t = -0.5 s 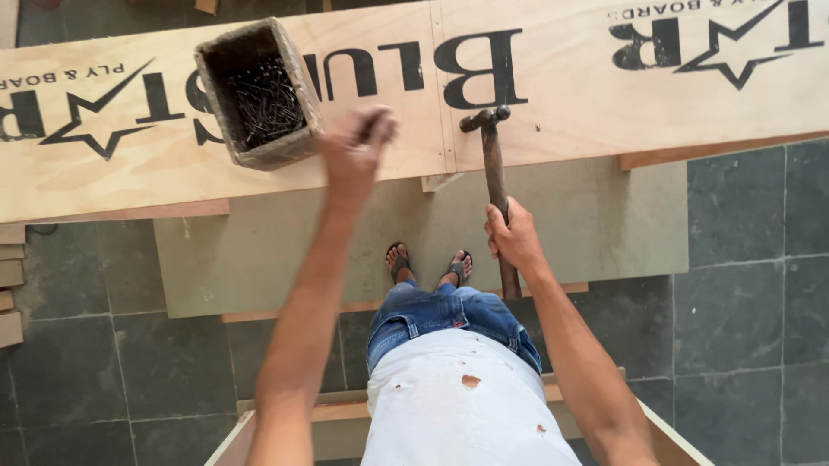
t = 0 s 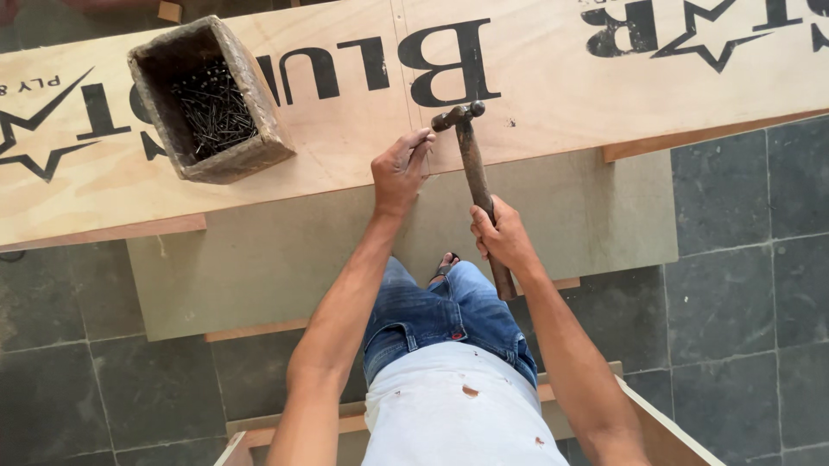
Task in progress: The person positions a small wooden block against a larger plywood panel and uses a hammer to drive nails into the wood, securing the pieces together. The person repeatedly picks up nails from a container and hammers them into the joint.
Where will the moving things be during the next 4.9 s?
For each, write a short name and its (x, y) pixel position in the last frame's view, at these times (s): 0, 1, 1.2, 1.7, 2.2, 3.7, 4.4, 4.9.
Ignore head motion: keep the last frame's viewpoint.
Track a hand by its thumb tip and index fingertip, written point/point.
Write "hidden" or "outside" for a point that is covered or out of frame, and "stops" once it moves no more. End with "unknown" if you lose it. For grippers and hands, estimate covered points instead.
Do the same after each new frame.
ball-peen hammer with wooden handle: (475, 176) (479, 172) (480, 172) (479, 171) (484, 172) (556, 152) (478, 187) (514, 182)
left hand: (429, 144)/(426, 128) (432, 149)/(431, 139) (432, 148)/(431, 139) (431, 149)/(431, 141) (432, 152)/(432, 145) (428, 163)/(422, 146) (410, 200)/(409, 171) (405, 202)/(406, 172)
right hand: (473, 208)/(479, 219) (478, 205)/(486, 217) (479, 206)/(486, 217) (481, 206)/(489, 217) (500, 217)/(514, 209) (527, 219)/(534, 216) (494, 230)/(504, 221) (503, 231)/(509, 227)

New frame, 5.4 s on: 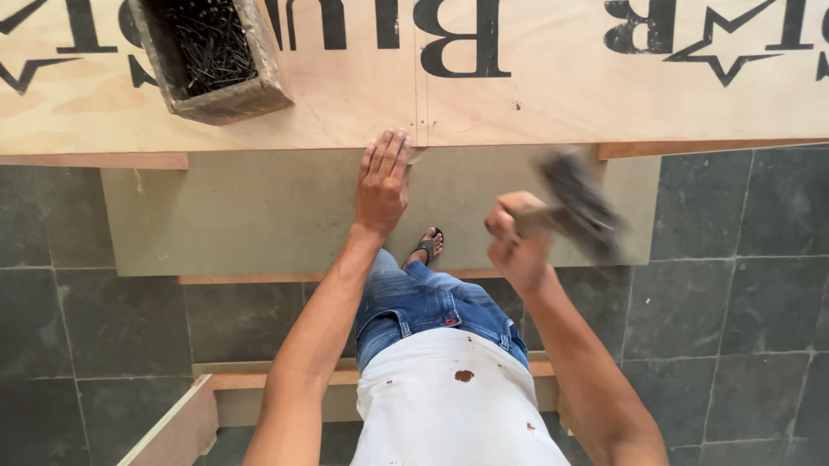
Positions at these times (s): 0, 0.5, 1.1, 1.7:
ball-peen hammer with wooden handle: (544, 217) (463, 166) (478, 155) (480, 108)
left hand: (397, 169)/(404, 138) (402, 168)/(409, 139) (395, 169)/(405, 137) (407, 300)/(429, 284)
right hand: (492, 205)/(498, 204) (471, 208)/(483, 202) (476, 202)/(488, 199) (540, 137)/(535, 142)

